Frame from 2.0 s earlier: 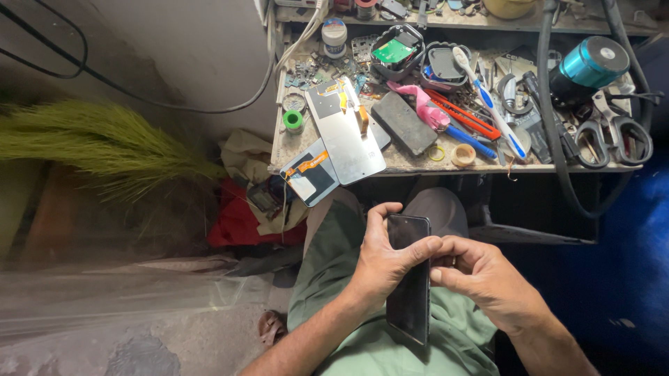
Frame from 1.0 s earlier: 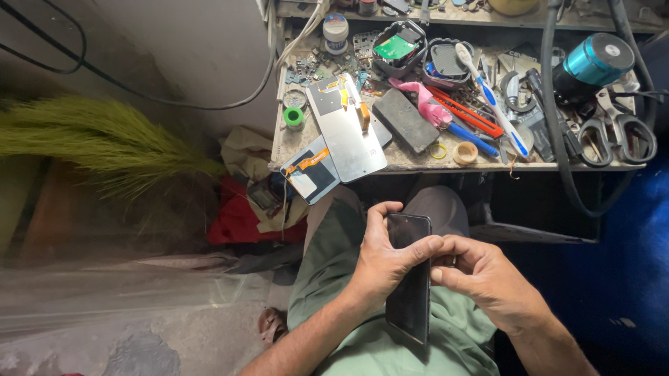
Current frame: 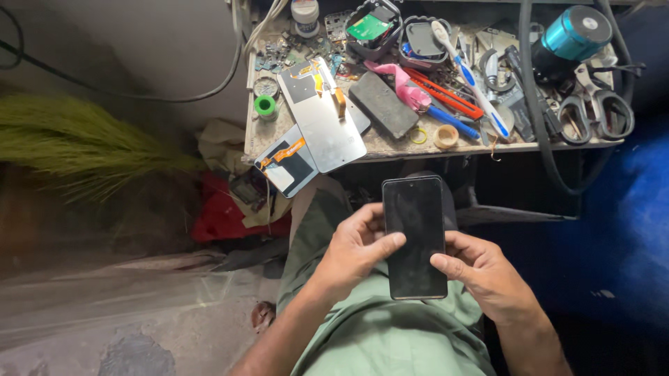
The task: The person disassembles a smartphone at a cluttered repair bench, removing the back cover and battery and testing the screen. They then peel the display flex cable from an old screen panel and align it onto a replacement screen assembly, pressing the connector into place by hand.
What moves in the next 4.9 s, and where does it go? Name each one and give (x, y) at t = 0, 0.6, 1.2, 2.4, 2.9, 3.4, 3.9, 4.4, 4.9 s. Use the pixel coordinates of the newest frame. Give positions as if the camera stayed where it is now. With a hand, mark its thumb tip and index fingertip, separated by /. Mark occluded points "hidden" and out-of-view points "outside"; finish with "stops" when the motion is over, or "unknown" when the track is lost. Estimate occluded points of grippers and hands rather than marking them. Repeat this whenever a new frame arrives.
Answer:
smartphone body with copper-covered board: (415, 238) (409, 234) (408, 230) (413, 228) (419, 221) (426, 203) stops
dark grey display panel with orange flex cable: (415, 238) (409, 234) (408, 230) (413, 228) (419, 221) (426, 203) stops
left hand: (400, 236)/(402, 210) (394, 234)/(398, 214) (378, 214)/(395, 211) (382, 206)/(400, 205) (392, 222)/(405, 201) (402, 262)/(391, 183) (399, 256)/(391, 183) (398, 257)/(391, 184) (400, 253)/(386, 181)
right hand: (438, 260)/(423, 244) (434, 257)/(419, 237) (436, 266)/(421, 241) (441, 266)/(427, 241) (441, 260)/(432, 233) (443, 247)/(440, 217) stops

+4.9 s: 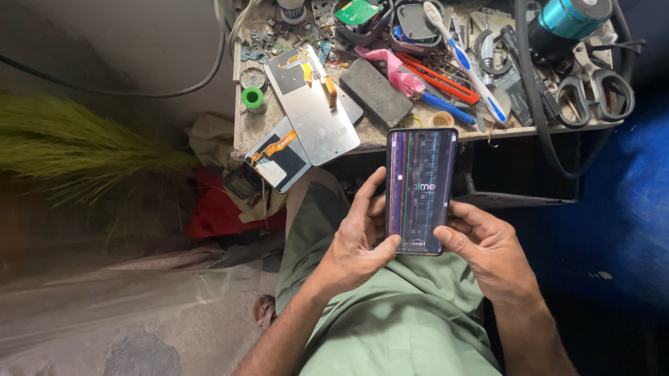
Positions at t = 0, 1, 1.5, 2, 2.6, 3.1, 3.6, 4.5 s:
smartphone body with copper-covered board: (420, 192) (372, 224) (375, 232) (392, 219) (386, 216) (345, 228) (335, 225) (313, 248)
white phone battery with yellow edges: hidden (373, 238) (373, 250) hidden hidden (350, 243) (346, 241) (481, 40)
left hand: (399, 241)/(381, 169) (340, 196)/(407, 202) (344, 213)/(403, 221) (386, 262)/(392, 189) (375, 257)/(393, 193) (326, 246)/(362, 188) (298, 233)/(352, 187) (260, 231)/(330, 190)
right hand: (442, 234)/(435, 205) (410, 233)/(411, 215) (401, 216)/(397, 208) (405, 219)/(401, 211) (401, 221)/(403, 216) (383, 238)/(386, 219) (372, 226)/(382, 223) (505, 37)/(515, 34)

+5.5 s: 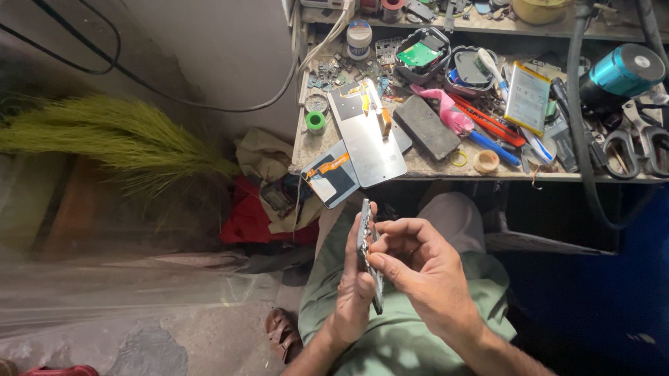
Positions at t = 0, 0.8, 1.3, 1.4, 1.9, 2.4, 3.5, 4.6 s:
smartphone body with copper-covered board: (368, 254) (370, 257) (357, 250) (362, 249) (397, 216) (543, 105) (539, 95) (539, 95)
dark grey display panel with orange flex cable: hidden hidden (336, 248) (337, 245) (363, 243) (361, 256) (421, 255) (461, 260)
left hand: (362, 279)/(362, 213) (363, 288)/(363, 218) (343, 265)/(347, 201) (340, 260)/(351, 202) (366, 243)/(378, 224) (309, 225)/(383, 210) (389, 211)/(458, 223) (465, 244)/(450, 200)
right hand: (378, 260)/(383, 231) (379, 264)/(381, 238) (369, 327)/(385, 238) (371, 319)/(384, 239) (406, 278)/(422, 219) (525, 153)/(572, 137) (507, 276)/(462, 254) (451, 321)/(456, 269)

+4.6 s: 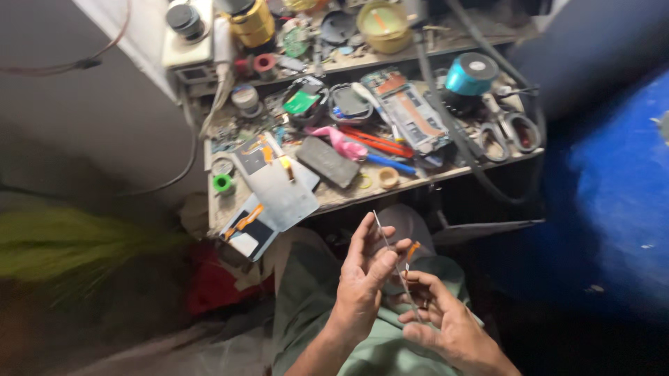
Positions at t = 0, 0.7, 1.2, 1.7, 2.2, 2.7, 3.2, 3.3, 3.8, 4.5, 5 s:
dark grey display panel with orange flex cable: (398, 268) (390, 267) (380, 267) (388, 262) (479, 228) (482, 204) hidden hidden hidden hidden hidden
silver display panel with folded flex cable: (275, 182) (275, 182) (275, 182) (275, 182) (275, 182) (275, 182) (275, 182) (275, 182) (274, 181) (295, 181) (327, 185)
blue-grey display panel with long flex cable and white sticker: (256, 221) (256, 221) (256, 221) (256, 221) (256, 221) (256, 221) (256, 221) (256, 221) (256, 221) (256, 221) (269, 204)
left hand: (390, 254)/(374, 215) (358, 254)/(343, 223) (355, 259)/(345, 218) (343, 252)/(353, 227) (322, 281)/(325, 265) (273, 285)/(269, 275) (264, 301)/(252, 272) (260, 301)/(250, 274) (260, 306)/(256, 289) (275, 269)/(279, 260) (257, 246)/(268, 245)
right hand: (405, 329)/(401, 276) (450, 301)/(391, 304) (397, 320)/(416, 268) (431, 300)/(439, 254) (499, 247)/(494, 246) (484, 186)/(481, 186) (444, 202)/(438, 202) (411, 224)/(403, 227) (337, 212)/(330, 226) (368, 197)/(363, 198) (400, 189)/(393, 191)

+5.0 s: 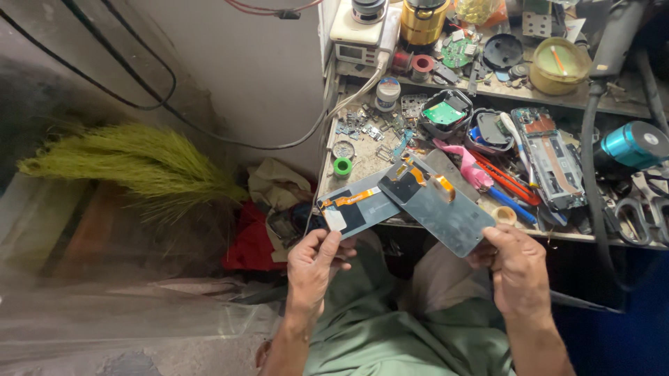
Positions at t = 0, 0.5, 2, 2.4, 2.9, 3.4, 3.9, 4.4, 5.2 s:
silver display panel with folded flex cable: (437, 205) (424, 266) (412, 312) (414, 315) (414, 313) (410, 309) (408, 309) (407, 311) (404, 315)
left hand: (333, 234)/(342, 237) (360, 258)/(349, 226) (404, 288)/(396, 276) (404, 301)/(406, 280) (402, 306)/(403, 292) (401, 292)/(398, 278) (400, 285)/(388, 277) (401, 295)/(388, 280) (392, 285)/(383, 282)
right hand: (492, 231)/(482, 229) (493, 255)/(480, 247) (432, 329)/(420, 309) (428, 333)/(419, 311) (432, 331)/(423, 311) (428, 326)/(425, 305) (426, 328)/(422, 306) (429, 328)/(419, 310) (421, 331)/(416, 311)

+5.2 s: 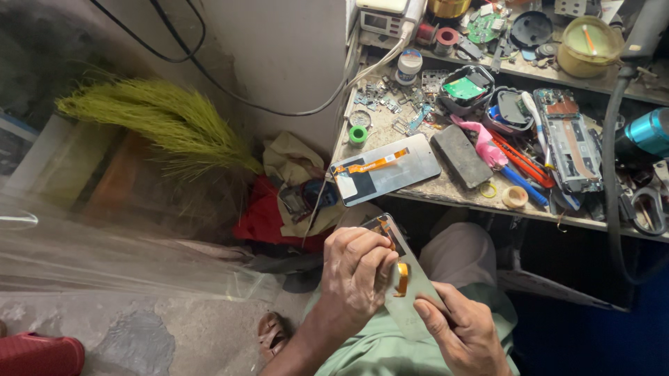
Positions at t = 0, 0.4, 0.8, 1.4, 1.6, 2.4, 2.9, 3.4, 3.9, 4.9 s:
silver display panel with folded flex cable: (406, 277) (405, 279) (405, 280) (406, 280) (404, 279) (399, 279) (397, 279) (396, 278) (397, 278) (400, 307)
left hand: (397, 254)/(388, 249) (397, 264)/(388, 249) (383, 282)/(402, 256) (396, 256)/(384, 246) (395, 256)/(385, 247) (387, 252)/(375, 247) (391, 262)/(377, 249) (384, 251)/(372, 246) (380, 250)/(368, 247) (403, 277)/(403, 271)
right hand: (420, 306)/(418, 287) (421, 308)/(419, 290) (421, 309)/(418, 290) (420, 306)/(420, 286) (417, 307)/(417, 287) (416, 308)/(417, 288) (418, 309)/(421, 288) (414, 309)/(419, 288) (415, 308)/(417, 292) (418, 282)/(405, 276)

